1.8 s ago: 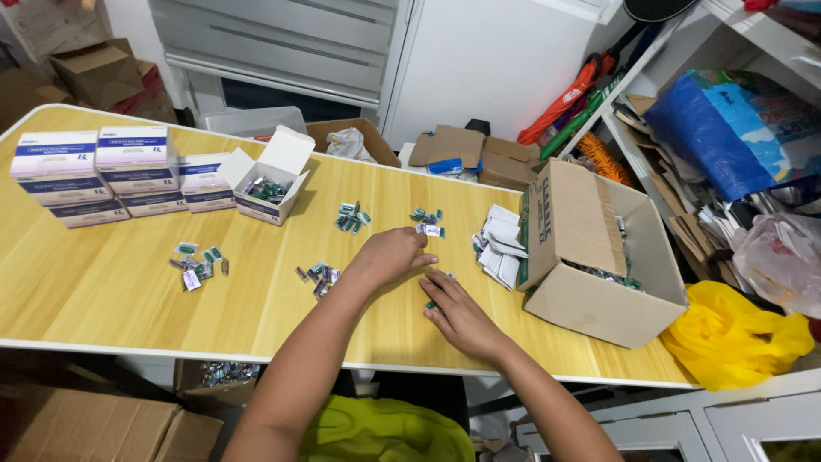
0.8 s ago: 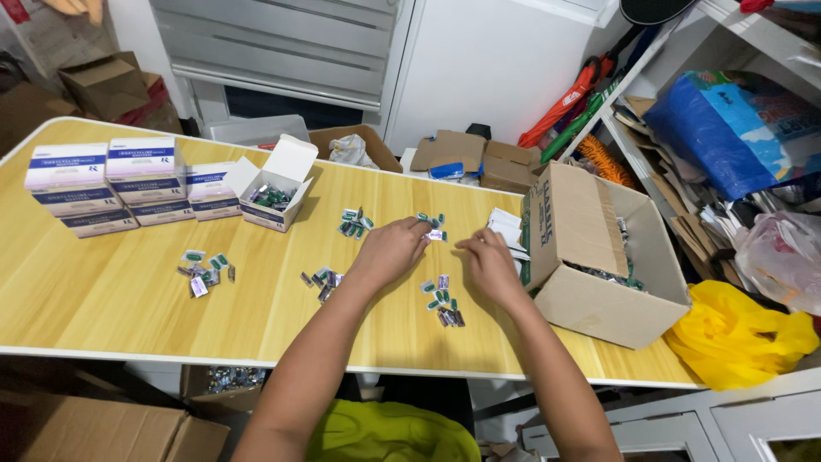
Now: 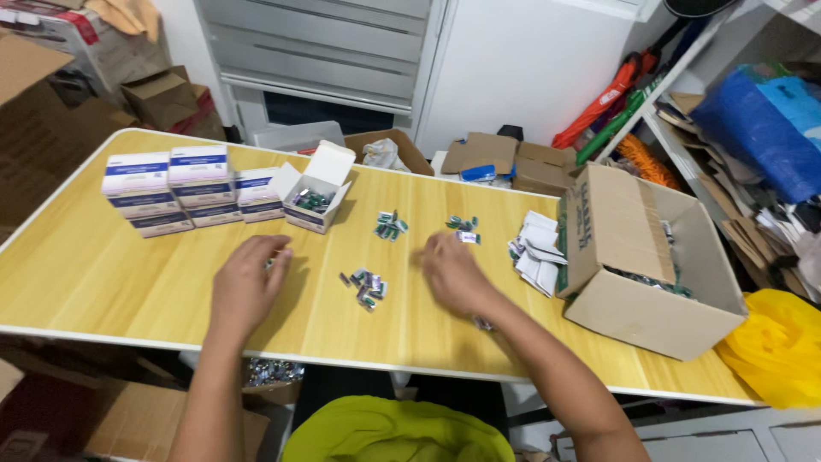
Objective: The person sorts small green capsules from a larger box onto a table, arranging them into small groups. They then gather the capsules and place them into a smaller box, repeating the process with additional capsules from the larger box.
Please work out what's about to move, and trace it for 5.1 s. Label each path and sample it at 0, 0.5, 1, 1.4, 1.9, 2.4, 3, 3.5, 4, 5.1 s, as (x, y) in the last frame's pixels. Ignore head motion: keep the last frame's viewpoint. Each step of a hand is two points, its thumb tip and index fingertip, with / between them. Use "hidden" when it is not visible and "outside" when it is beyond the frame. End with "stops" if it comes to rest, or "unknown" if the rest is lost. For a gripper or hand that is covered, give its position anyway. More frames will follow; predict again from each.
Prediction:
pile of green blister capsules: (261, 260) (261, 260) (269, 263) (310, 273) (306, 278) (305, 279) (305, 278) (306, 276) (311, 270) (298, 261)
pile of green blister capsules: (463, 228) (463, 228) (457, 223) (425, 227) (433, 225) stops
left hand: (287, 252)/(285, 242) (237, 238)/(234, 231) (293, 261)/(263, 229) (344, 289)/(313, 244) (339, 288)/(307, 243) (336, 288)/(305, 243) (334, 287)/(304, 244) (336, 286)/(305, 242) (330, 273)/(310, 240) (405, 202)/(401, 197)
right hand: (429, 265)/(417, 255) (323, 266)/(316, 252) (472, 201)/(478, 193) (428, 207)/(443, 199) (455, 189)/(447, 187) (515, 185)/(480, 181) (506, 186)/(496, 182) (505, 184)/(493, 178) (508, 189)/(489, 184) (479, 239)/(480, 232)

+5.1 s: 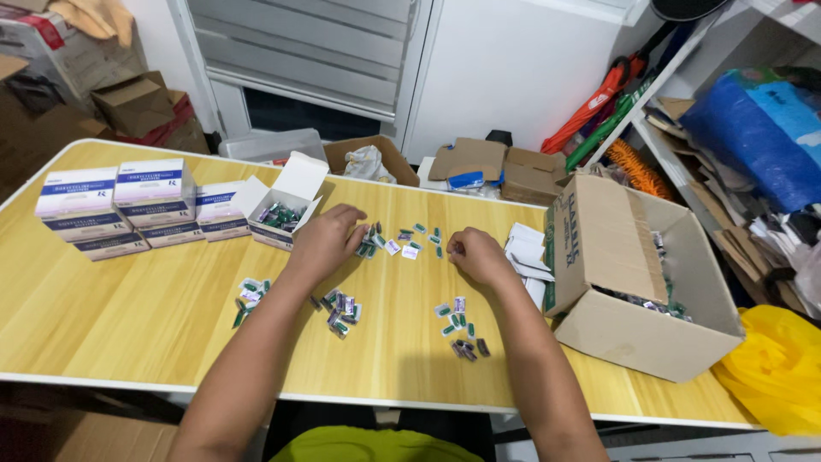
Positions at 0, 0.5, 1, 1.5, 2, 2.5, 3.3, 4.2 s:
pile of green blister capsules: (416, 241) (416, 241) (416, 241) (400, 241) (402, 243) (402, 242) (394, 245) (418, 240)
left hand: (366, 226)/(362, 220) (346, 239)/(349, 230) (350, 251)/(350, 241) (352, 250)/(349, 247) (341, 246)/(341, 242) (333, 247)/(336, 246) (358, 248)/(360, 247) (343, 242)/(349, 241)
right hand: (451, 259)/(453, 251) (480, 235)/(478, 230) (465, 237)/(463, 231) (382, 266)/(369, 254) (399, 266)/(389, 256) (402, 265)/(394, 257) (392, 255)/(386, 245) (372, 260)/(371, 259)

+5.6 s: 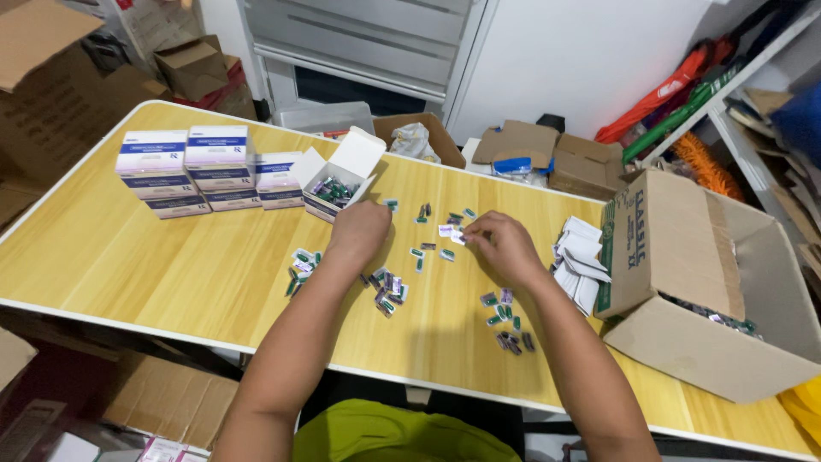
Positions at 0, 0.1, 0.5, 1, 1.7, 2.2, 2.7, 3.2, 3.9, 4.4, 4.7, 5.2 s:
pile of green blister capsules: (419, 237) (421, 238) (425, 241) (399, 242) (406, 242) stops
left hand: (377, 226)/(376, 226) (391, 233)/(388, 235) (414, 269)/(414, 255) (395, 215)/(399, 210) (392, 189)/(393, 183) (398, 199)/(398, 193) (397, 200)/(399, 193) (403, 205)/(402, 198) (406, 206)/(406, 197) (409, 209)/(409, 201) stops
right hand: (470, 240)/(467, 234) (472, 239)/(470, 233) (471, 242)/(471, 235) (436, 255)/(433, 245) (405, 201)/(399, 194) (448, 202)/(445, 201) (451, 206)/(446, 201) (466, 233)/(463, 229) (473, 203)/(468, 200) (473, 211)/(470, 204) (486, 222)/(484, 211) (470, 229)/(469, 222)

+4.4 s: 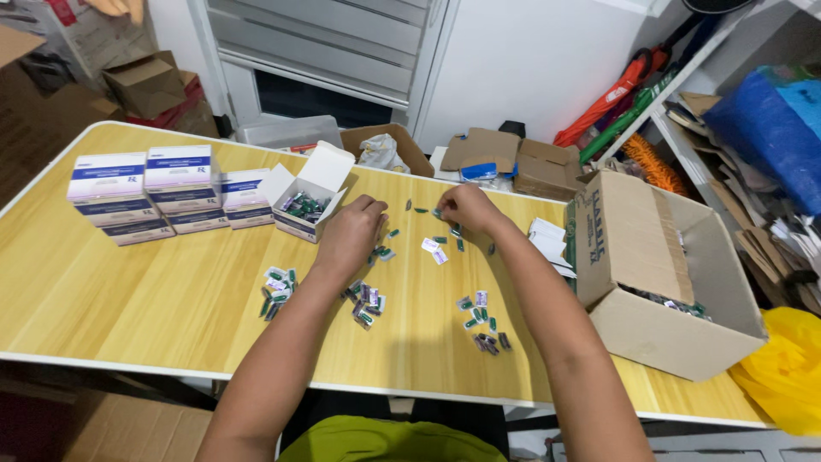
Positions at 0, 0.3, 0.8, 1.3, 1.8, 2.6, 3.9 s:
right hand: (445, 216)/(442, 209) (458, 226)/(456, 216) (443, 233)/(443, 227) (438, 219)/(435, 216) (439, 255)/(441, 246) (453, 218)/(455, 206) (427, 210)/(424, 204)

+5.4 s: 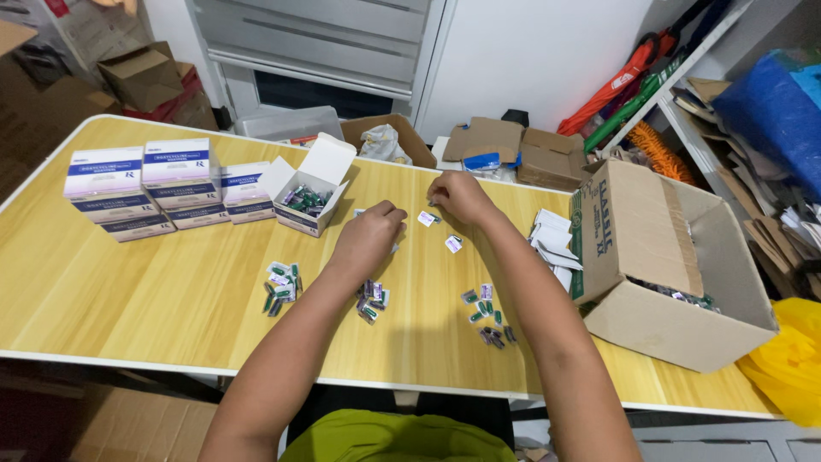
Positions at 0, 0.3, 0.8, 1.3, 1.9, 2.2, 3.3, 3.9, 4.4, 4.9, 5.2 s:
pile of green blister capsules: (281, 286) (281, 286) (281, 286) (281, 286) (281, 286) (278, 291) (380, 286) hidden hidden hidden hidden
pile of green blister capsules: (372, 299) (372, 299) (372, 299) (372, 299) (372, 299) (372, 299) (393, 294) hidden hidden hidden hidden
pile of green blister capsules: (394, 246) (395, 247) (379, 249) (379, 249) (379, 249) (379, 249) (399, 284) hidden hidden hidden hidden
pile of green blister capsules: (436, 225) (442, 225) (452, 216) (452, 216) (415, 229) (418, 224) hidden hidden hidden hidden hidden
pile of green blister capsules: (488, 316) (488, 316) (488, 316) (488, 316) (488, 316) (488, 316) (467, 315) hidden hidden hidden hidden
gathered heap of green capsules: hidden hidden hidden hidden hidden hidden hidden (376, 292) (380, 278) (344, 162) (311, 203)
left hand: (401, 228)/(401, 220) (402, 229)/(402, 221) (405, 228)/(403, 221) (379, 201)/(377, 191) (236, 282)/(217, 252) (264, 277)/(241, 247) (401, 328)/(382, 248) (383, 255)/(367, 217) (377, 252)/(359, 219) (327, 234)/(254, 186) (330, 233)/(264, 186)
right hand: (434, 200)/(432, 195) (438, 213)/(432, 205) (483, 223)/(482, 219) (481, 212)/(484, 195) (418, 205)/(414, 195) (434, 208)/(427, 201) (447, 360)/(465, 271) (353, 319)/(361, 244) (372, 278)/(369, 261) (341, 177)/(338, 164) (308, 203)/(296, 187)

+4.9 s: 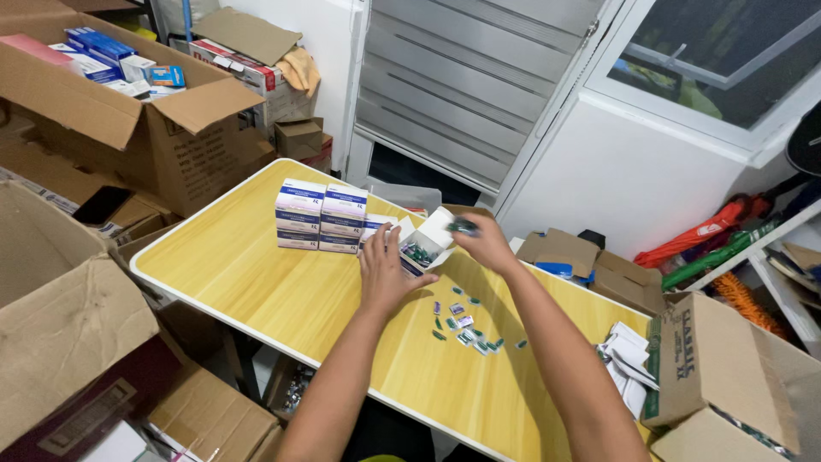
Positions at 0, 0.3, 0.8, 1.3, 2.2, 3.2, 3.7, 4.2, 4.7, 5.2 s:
gathered heap of green capsules: (462, 227) (422, 253) (430, 251) stops
left hand: (437, 280)/(394, 227) (437, 281)/(399, 230) (436, 281)/(402, 230) (446, 290)/(417, 234) (439, 276)/(404, 224) (439, 276)/(414, 225) (440, 272)/(414, 223) (440, 276)/(415, 228) (444, 277)/(414, 226) (444, 276)/(406, 223)
right hand: (456, 238)/(454, 228) (419, 253)/(412, 237) (452, 202)/(434, 209) (440, 363)/(461, 291) (467, 227)/(466, 229) (490, 343)/(509, 305) (449, 309)/(467, 282) (481, 299)/(483, 300) (438, 231)/(441, 228) (439, 231)/(441, 230)

